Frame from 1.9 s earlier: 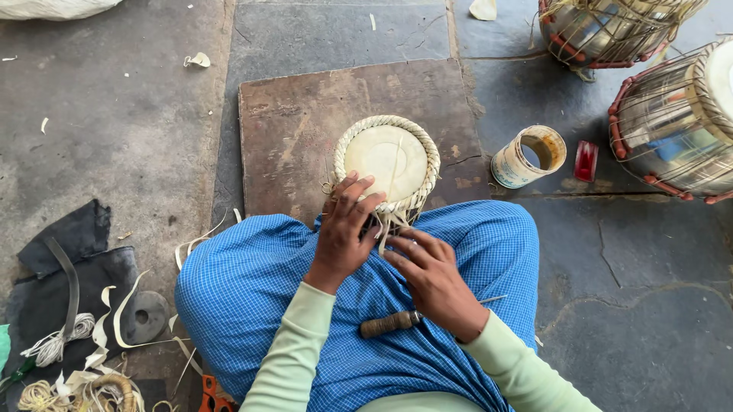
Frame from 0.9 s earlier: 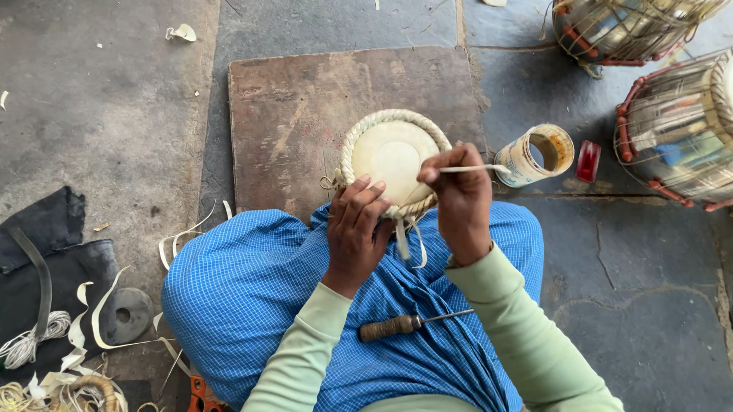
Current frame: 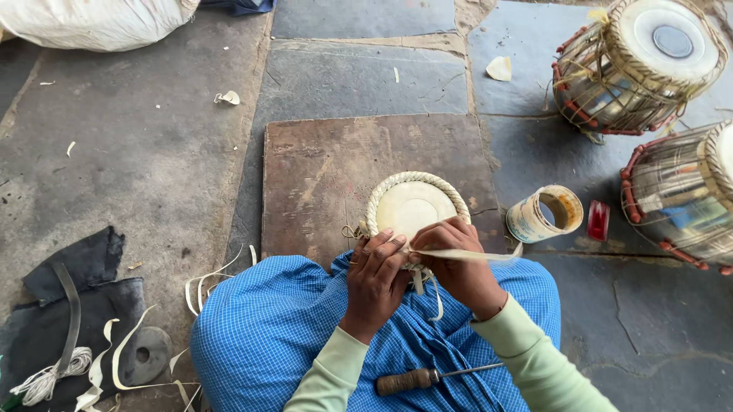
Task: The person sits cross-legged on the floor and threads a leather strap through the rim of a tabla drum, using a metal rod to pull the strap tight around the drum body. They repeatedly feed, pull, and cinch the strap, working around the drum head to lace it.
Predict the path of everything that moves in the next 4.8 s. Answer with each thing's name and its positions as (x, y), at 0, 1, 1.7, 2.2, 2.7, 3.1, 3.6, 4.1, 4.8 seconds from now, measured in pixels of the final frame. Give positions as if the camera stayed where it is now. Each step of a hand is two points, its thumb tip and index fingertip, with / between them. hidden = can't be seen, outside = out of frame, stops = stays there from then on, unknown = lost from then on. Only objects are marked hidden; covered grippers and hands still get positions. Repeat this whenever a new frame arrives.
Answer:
metal awl with wooden handle: (431, 377) (431, 377) (431, 377) (431, 377) (431, 377) (458, 345) (598, 208) (585, 204) (442, 157)
pale leather strap: (470, 255) (460, 268) (469, 264) (475, 267) (434, 180) stops
left hand: (412, 265)/(408, 252) (416, 268)/(411, 253) (424, 274)/(413, 253) (419, 273)/(413, 254) (420, 254)/(410, 238) (417, 221)/(413, 219) (421, 218)/(410, 215) (426, 207)/(413, 207) (423, 207)/(414, 205)
right hand: (412, 262)/(415, 246) (445, 239)/(450, 230) (439, 248)/(440, 237) (425, 251)/(424, 253) (491, 268)/(472, 272) (472, 359)/(453, 333) (601, 193)/(623, 182) (598, 174)/(600, 162) (498, 84)/(464, 105)

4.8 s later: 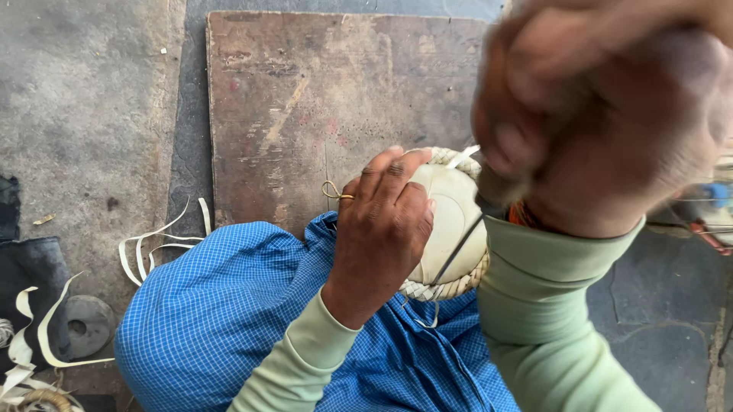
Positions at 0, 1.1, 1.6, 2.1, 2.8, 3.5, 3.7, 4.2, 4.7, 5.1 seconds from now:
small tabla drum with braided rim: (429, 223) (420, 220) (420, 220) (420, 220) (420, 220) (420, 220) (420, 220) (415, 197) (423, 219) (425, 212)
metal awl with wooden handle: (495, 197) (425, 230) (425, 230) (425, 230) (425, 230) (425, 230) (425, 230) (419, 143) outside hidden
pale leather strap: (433, 317) (433, 317) (393, 321) (394, 308) (382, 279) (391, 281) (408, 292) (408, 292) (408, 292) (412, 284)
left hand: (430, 205)/(417, 201) (382, 186)/(381, 169) (404, 288)/(407, 291) (408, 316)/(409, 300) (377, 271)/(375, 265) (392, 275)/(377, 262) (400, 282)/(401, 261) (415, 266)/(421, 241) (406, 268)/(421, 260) (405, 264)/(396, 249)
right hand: (687, 80)/(570, 103) (559, 213)/(525, 189) (400, 335)/(391, 344) (411, 329)/(422, 320) (420, 315)/(419, 309) (419, 281)/(430, 271) (448, 261)/(488, 229) (440, 98)/(449, 25) outside (426, 280)/(439, 258)

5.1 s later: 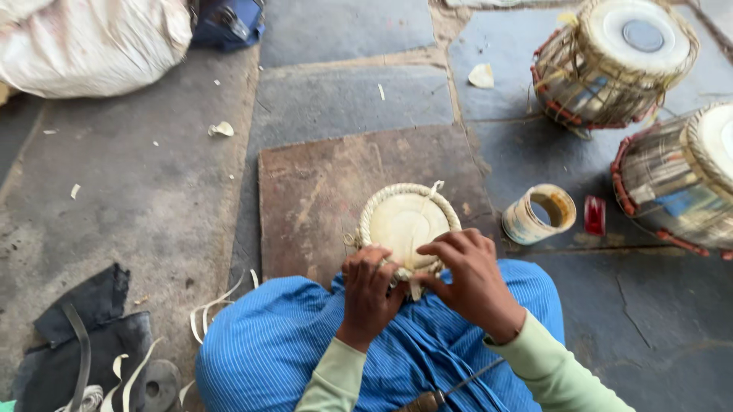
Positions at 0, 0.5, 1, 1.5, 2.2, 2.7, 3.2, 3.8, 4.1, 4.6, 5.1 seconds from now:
small tabla drum with braided rim: (410, 229) (406, 232) (413, 229) (404, 226) (381, 252) (378, 253) (379, 253) (386, 256) stops
metal awl with wooden handle: (435, 398) (435, 398) (435, 398) (435, 398) (435, 398) (431, 386) (436, 356) (486, 240) (448, 232) (416, 283) (521, 368)
pale leather strap: (415, 288) (451, 243) (459, 236) (437, 257) (415, 236) (428, 211) (419, 214) (434, 229) (432, 260) (444, 265) (416, 274)
left hand: (409, 278)/(398, 263) (414, 283)/(402, 267) (415, 286)/(404, 266) (419, 283)/(402, 268) (391, 287)/(376, 280) (389, 275)/(385, 268) (394, 271)/(385, 264) (401, 259)/(390, 250) (400, 263)/(392, 252) (387, 256)/(378, 246) (387, 257)/(378, 247)
right hand: (423, 281)/(427, 260) (427, 262)/(434, 248) (419, 257)/(424, 254) (411, 255)/(413, 254) (391, 261)/(397, 257) (401, 409)/(397, 388) (414, 384)/(403, 347) (547, 220)/(552, 197) (524, 200)/(494, 218) (486, 310)/(462, 289) outside/(574, 387)

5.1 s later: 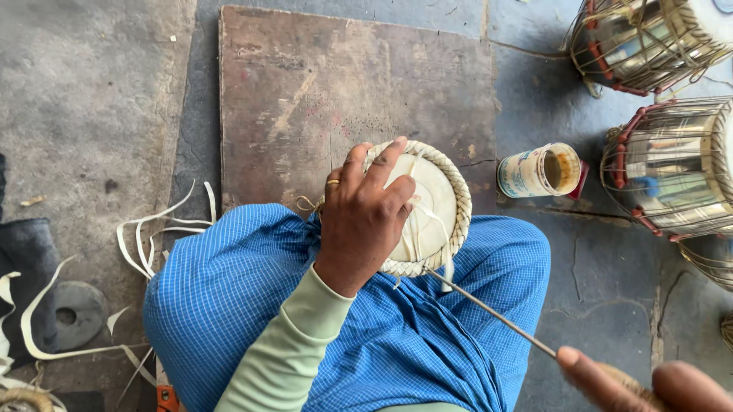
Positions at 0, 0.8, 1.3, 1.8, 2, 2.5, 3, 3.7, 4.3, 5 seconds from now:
metal awl with wooden handle: (576, 366) (577, 357) (531, 349) (468, 348) (467, 344) (479, 343) (479, 343) (479, 343) (459, 341) (443, 339)
pale leather strap: (441, 229) (435, 225) (435, 226) (437, 221) (438, 218) (427, 256) (472, 235) (408, 205) (398, 196) (409, 207)
left hand: (409, 202)/(404, 190) (407, 201)/(394, 195) (408, 199)/(399, 194) (410, 195)/(406, 183) (415, 193)/(409, 185) (420, 207)/(424, 203) (432, 245)/(409, 244) (400, 237)/(381, 253) (394, 238)/(382, 248) (402, 251)/(397, 253)
right hand: outside/(649, 404) (609, 378)/(568, 342) (513, 340)/(507, 318) (473, 344)/(467, 323) (481, 342)/(459, 317) (449, 245)/(438, 253) (487, 297)/(482, 291) (466, 342)/(478, 276) (444, 368)/(433, 299) (427, 354)/(429, 292)

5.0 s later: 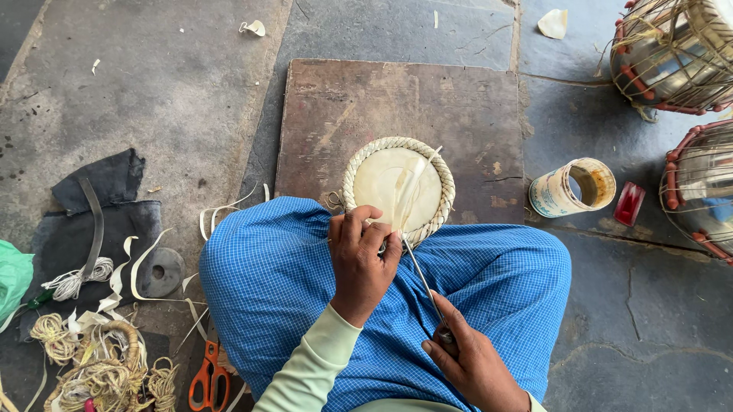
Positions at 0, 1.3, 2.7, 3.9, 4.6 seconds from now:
metal awl with wooden handle: (444, 334) (444, 338) (471, 366) stops
left hand: (396, 233)/(389, 233) (401, 239)/(393, 239) (404, 241)/(396, 241) (406, 228)/(404, 220) (411, 147)/(403, 158)
right hand: (425, 345)/(433, 288) (427, 340)/(425, 299) (413, 245)/(411, 236) (455, 328)/(453, 304) (414, 239)/(416, 233)

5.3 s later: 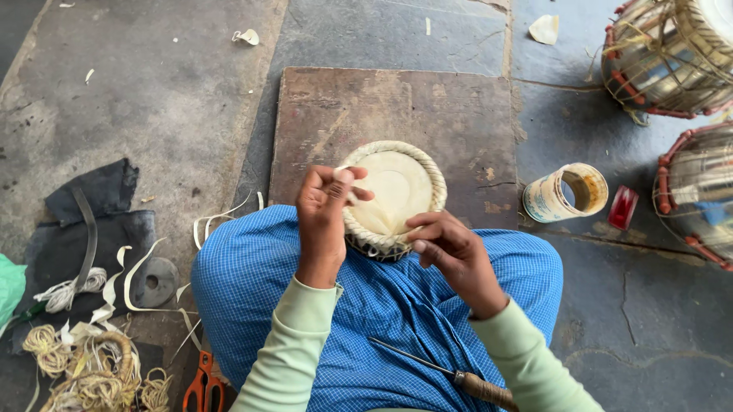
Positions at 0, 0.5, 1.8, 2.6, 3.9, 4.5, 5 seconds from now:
small tabla drum with braided rim: (391, 197) (393, 193) (405, 214) (403, 207) (401, 200) stops
metal awl with wooden handle: (463, 379) (463, 379) (463, 379) (463, 379) (551, 215) (466, 211) (440, 257)
pale leather strap: (389, 223) (407, 198) (396, 278) (425, 294) (404, 269) stops
pale leather strap: (361, 208) (393, 187) hidden hidden hidden hidden hidden
left hand: (346, 172)/(348, 178) (400, 197)/(384, 198) (423, 202)/(423, 193) (419, 190)/(421, 179) (410, 181)/(407, 169) (409, 178)/(409, 170) (407, 174)/(411, 167)
right hand: (413, 242)/(408, 239) (425, 249)/(417, 242) (407, 300)/(392, 291) (420, 307)/(410, 309) (636, 202)/(616, 193) (514, 196)/(523, 213) (471, 265)/(497, 290)

